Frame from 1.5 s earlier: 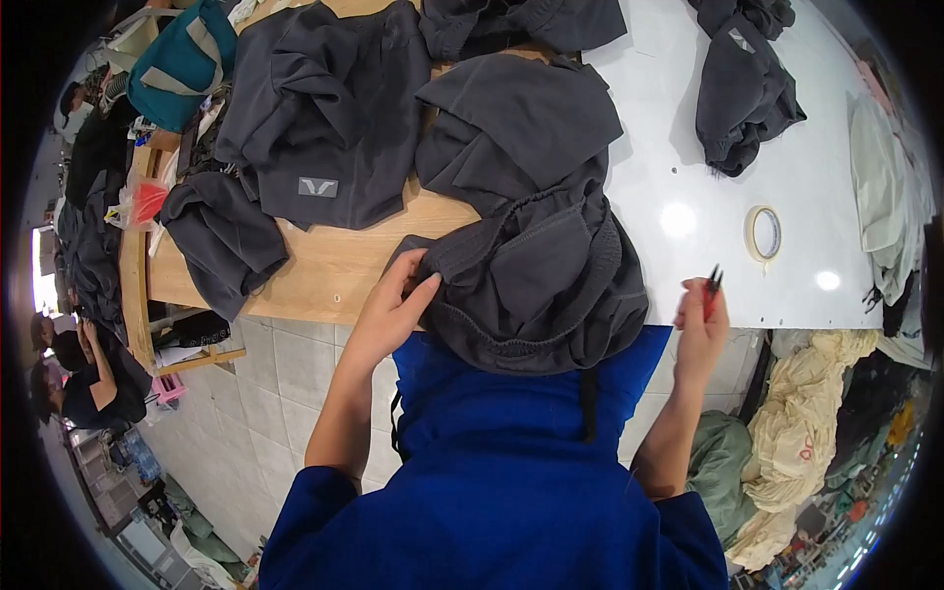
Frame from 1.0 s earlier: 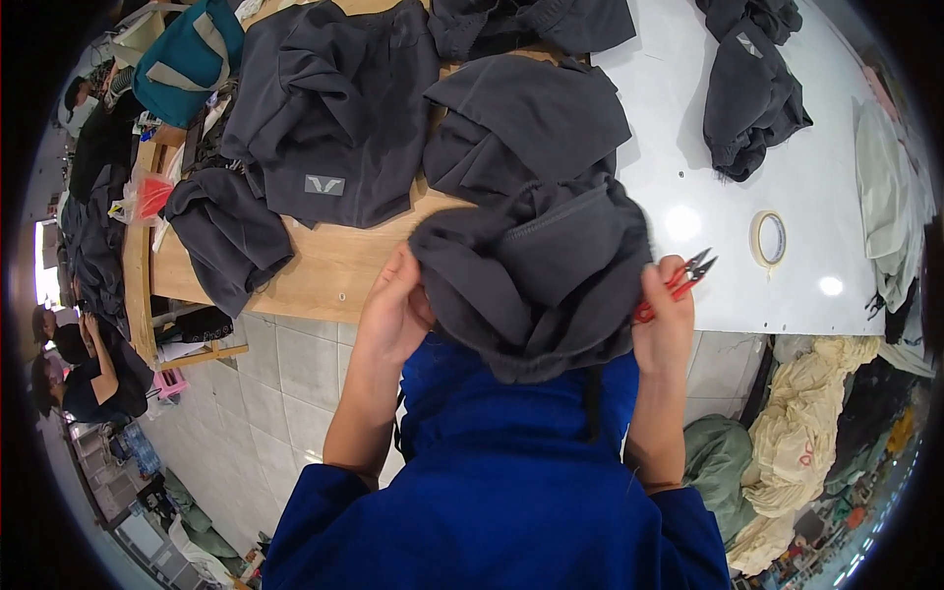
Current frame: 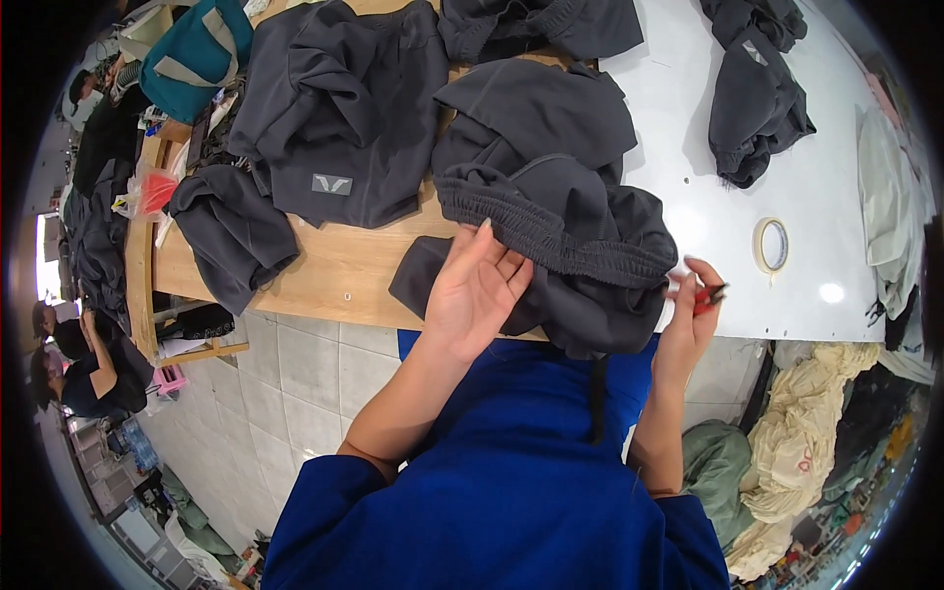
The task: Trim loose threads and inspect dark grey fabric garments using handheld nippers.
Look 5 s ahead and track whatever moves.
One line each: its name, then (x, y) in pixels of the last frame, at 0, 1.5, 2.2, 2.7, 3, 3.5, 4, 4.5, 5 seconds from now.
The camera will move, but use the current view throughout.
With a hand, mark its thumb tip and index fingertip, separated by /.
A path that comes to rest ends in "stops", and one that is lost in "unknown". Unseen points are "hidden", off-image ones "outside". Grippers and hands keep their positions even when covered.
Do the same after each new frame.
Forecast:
dark grey shorts: (558, 263) (565, 256) (559, 255) (561, 257) (550, 260) (543, 250) stops
red thread nippers: (708, 298) (642, 304) (635, 312) (640, 314) (704, 289) (656, 294) (694, 292) (602, 392) (587, 428)
left hand: (475, 226)/(489, 194) (520, 249)/(555, 238) (544, 261)/(570, 262) (537, 261)/(561, 261) (453, 271)/(486, 263) (550, 287)/(568, 294) (544, 291)/(567, 272) (552, 310)/(564, 265) (575, 325)/(579, 288)
right hand: (690, 278)/(695, 260) (621, 312)/(646, 279) (615, 318)/(630, 289) (626, 319)/(648, 286) (715, 289)/(707, 263) (643, 289)/(642, 274) (665, 296)/(663, 278) (571, 359)/(578, 341) (556, 389)/(562, 375)

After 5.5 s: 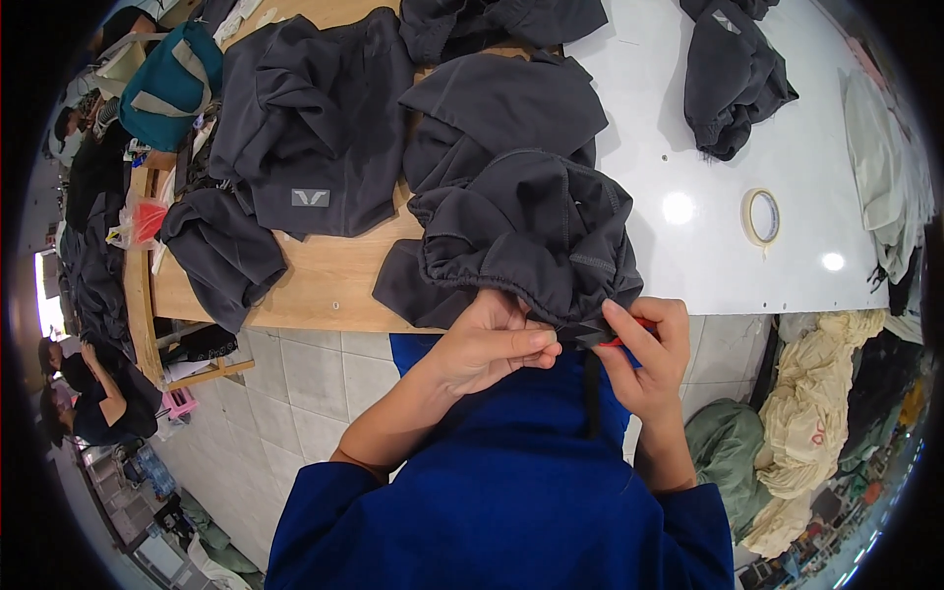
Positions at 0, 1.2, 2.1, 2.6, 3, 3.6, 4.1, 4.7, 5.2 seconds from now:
dark grey shorts: (522, 242) (524, 243) (525, 245) (524, 246) (524, 245) (516, 251) (533, 248) (556, 260) (555, 262)
red thread nippers: (608, 336) (625, 319) (597, 338) (591, 335) (607, 345) (667, 274) (647, 250) (687, 249) (685, 253)
left hand: (539, 335)/(552, 291) (546, 328)/(558, 283) (551, 350)/(563, 298) (546, 352)/(562, 298) (536, 355)/(555, 291) (312, 250)/(314, 230) (470, 246)/(488, 236) (436, 261)/(468, 223) (460, 281)/(474, 234)
right hand: (593, 347)/(604, 308) (619, 330)/(602, 308) (593, 346)/(602, 318) (592, 345)/(600, 319) (593, 350)/(603, 322) (661, 261)/(644, 255) (632, 252)/(614, 228) (675, 254)/(666, 236) (674, 265)/(662, 243)

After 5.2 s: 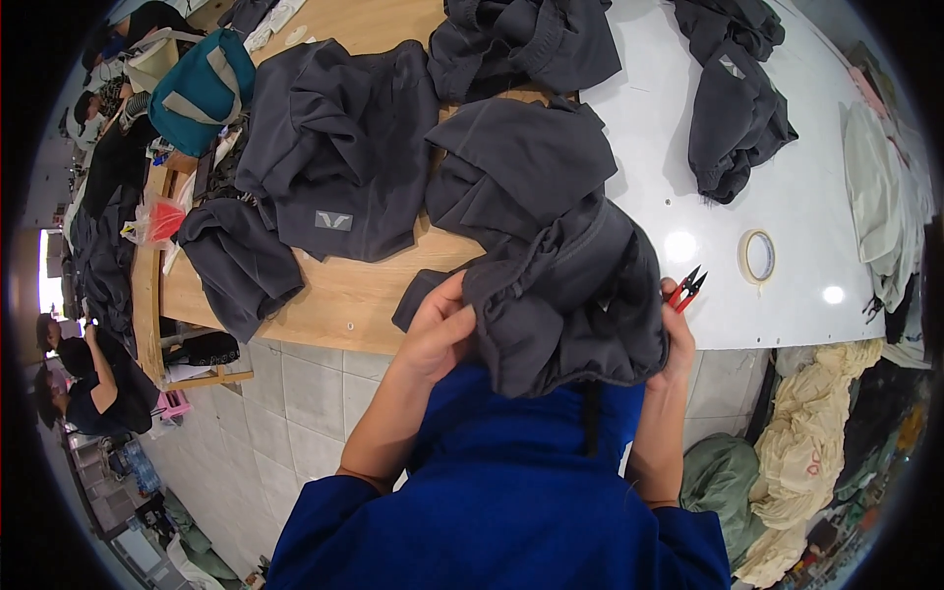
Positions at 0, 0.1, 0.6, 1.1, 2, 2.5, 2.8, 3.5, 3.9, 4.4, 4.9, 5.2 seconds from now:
dark grey shorts: (563, 298) (555, 305) (558, 293) (560, 293) (550, 296) (531, 288) (520, 284) (513, 283) (521, 281) (528, 280) (542, 279) (552, 285)
red thread nippers: (683, 292) (698, 312) (721, 299) (723, 297) (698, 258) (640, 291) (641, 261) (691, 298) (680, 302) (703, 312) (693, 329) (660, 321)
left hand: (478, 312)/(493, 269) (451, 291)/(445, 262) (460, 295)/(434, 253) (454, 292)/(446, 279) (438, 243)/(458, 235) unknown
right hand: (673, 303)/(663, 282) (659, 314)/(678, 292) (698, 293)/(705, 269) (700, 307)/(703, 280) (690, 252)/(681, 268) (620, 280)/(631, 257) (617, 251)/(622, 250) (678, 290)/(663, 283) (658, 297)/(648, 298) (691, 296)/(680, 291) (695, 310)/(671, 317) (622, 329)/(641, 323)

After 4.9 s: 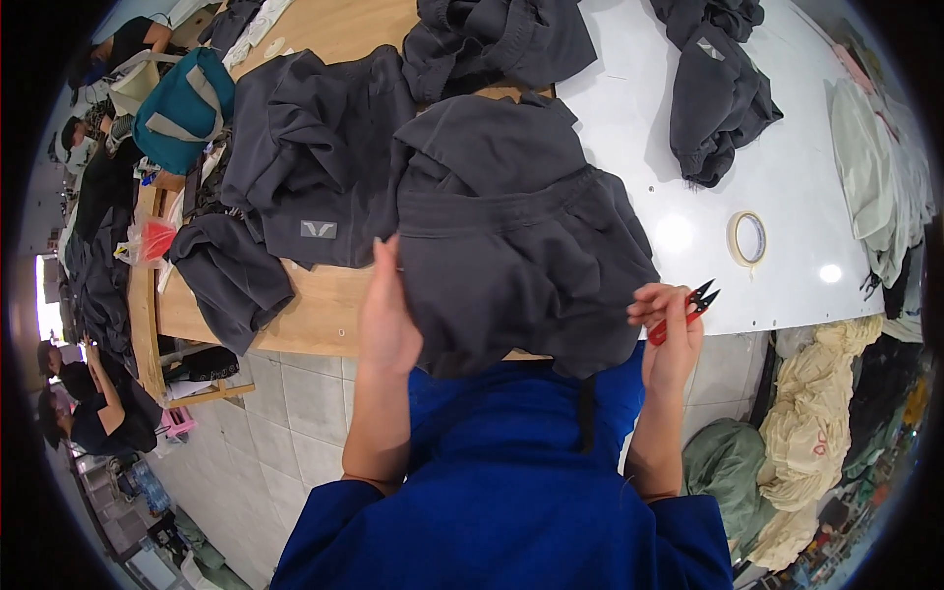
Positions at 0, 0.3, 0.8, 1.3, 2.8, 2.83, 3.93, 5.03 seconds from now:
dark grey shorts: (522, 274) (531, 279) (551, 292) (559, 287) (571, 285) (570, 286) (570, 290) (569, 299)
red thread nippers: (681, 314) (644, 309) (680, 304) (698, 306) (612, 331) (612, 332) (594, 336) (673, 314)
left hand: (374, 243)/(423, 219) (529, 296)/(579, 271) (461, 273)/(488, 266) (447, 280)/(447, 263) (565, 330)/(564, 316) (565, 330)/(563, 316) (556, 339)/(565, 327) (554, 332)/(561, 325)
right hand: (682, 295)/(658, 303) (605, 319)/(625, 312) (659, 288)/(664, 301) (700, 284)/(689, 268) (591, 337)/(609, 297) (590, 337)/(607, 297) (581, 344)/(596, 307) (634, 296)/(631, 299)

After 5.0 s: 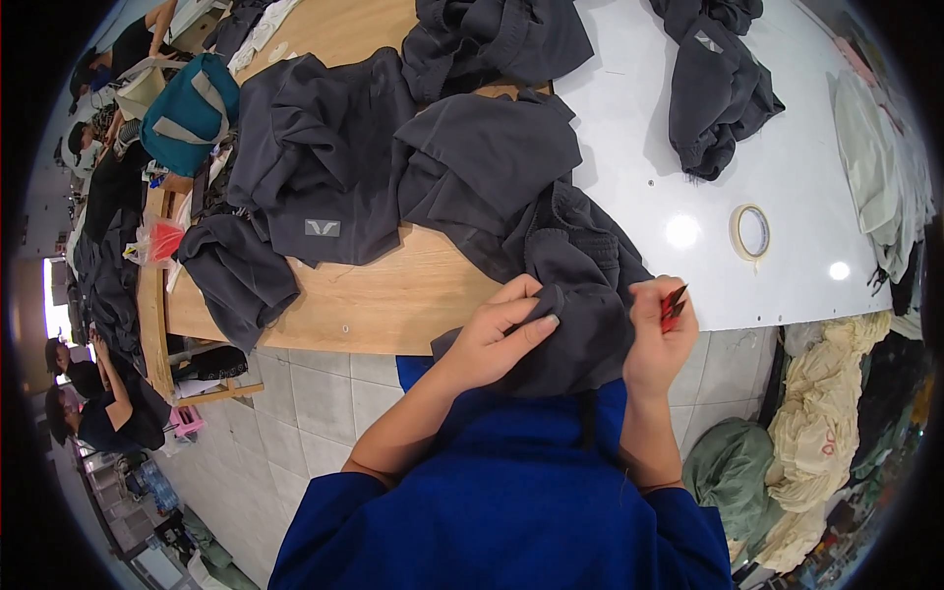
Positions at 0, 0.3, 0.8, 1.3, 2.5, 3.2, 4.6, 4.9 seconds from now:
dark grey shorts: (566, 292) (566, 282) (563, 291) (570, 285) (571, 273) stops
red thread nippers: (671, 307) (605, 307) (686, 329) (618, 322) (656, 245) (658, 249) (654, 231) (655, 238)
left hand: (551, 326)/(558, 319) (536, 298)/(552, 283) (483, 286)/(503, 282) (524, 312)/(536, 307) (410, 436)/(404, 424) (422, 462)/(418, 451) (425, 489)/(425, 478) (423, 493)/(423, 484)
right hand: (631, 289)/(629, 292) (580, 291)/(595, 277) (661, 295)/(658, 275) (588, 327)/(578, 327) (641, 235)/(628, 228) (644, 237)/(634, 229) (644, 226)/(628, 220) (644, 228)/(630, 221)

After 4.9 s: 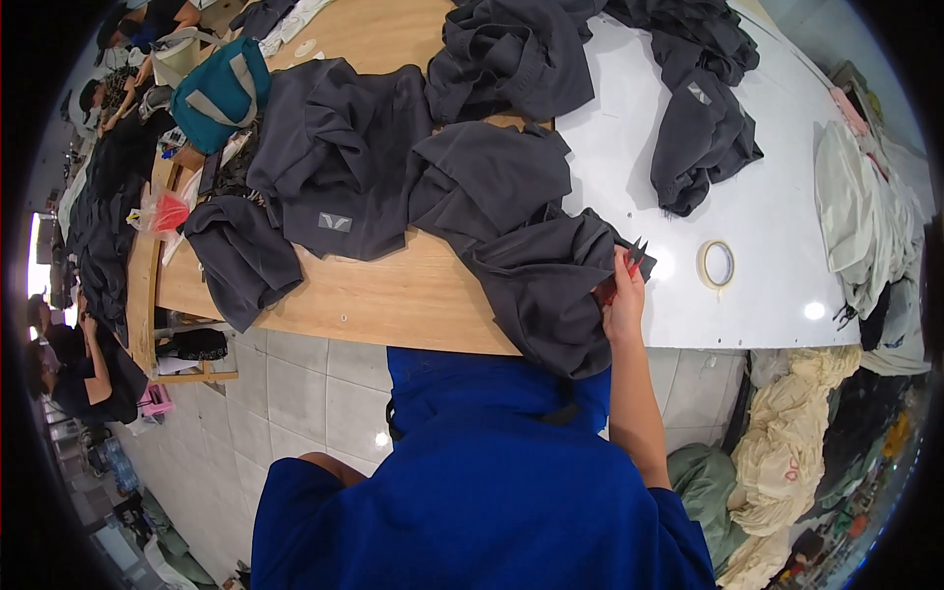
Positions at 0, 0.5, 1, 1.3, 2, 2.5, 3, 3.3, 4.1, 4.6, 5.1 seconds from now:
dark grey shorts: (555, 286) (556, 288) (558, 289) (564, 279) (557, 265) stops
red thread nippers: (631, 263) (640, 278) (623, 324) (588, 299) (601, 324) (639, 361) (588, 351) (592, 401) (562, 334) (595, 340) (564, 338)
left hand: (397, 486)/(397, 478) (384, 478)/(384, 474) (432, 353)/(423, 360) (502, 298)/(497, 275) (527, 312)/(535, 305) (506, 285)/(527, 290) (529, 325)/(537, 314) (525, 326)/(532, 319) (513, 318)/(534, 318) stops
right hand: (622, 253)/(610, 246) (630, 267)/(618, 254) (610, 311)/(604, 290) (576, 289)/(575, 263) (562, 321)/(568, 285) (591, 360)/(594, 359) (544, 334)/(551, 306) (550, 369)/(561, 353) (556, 346)/(570, 315) (582, 344)/(579, 315) (554, 349)/(566, 317)

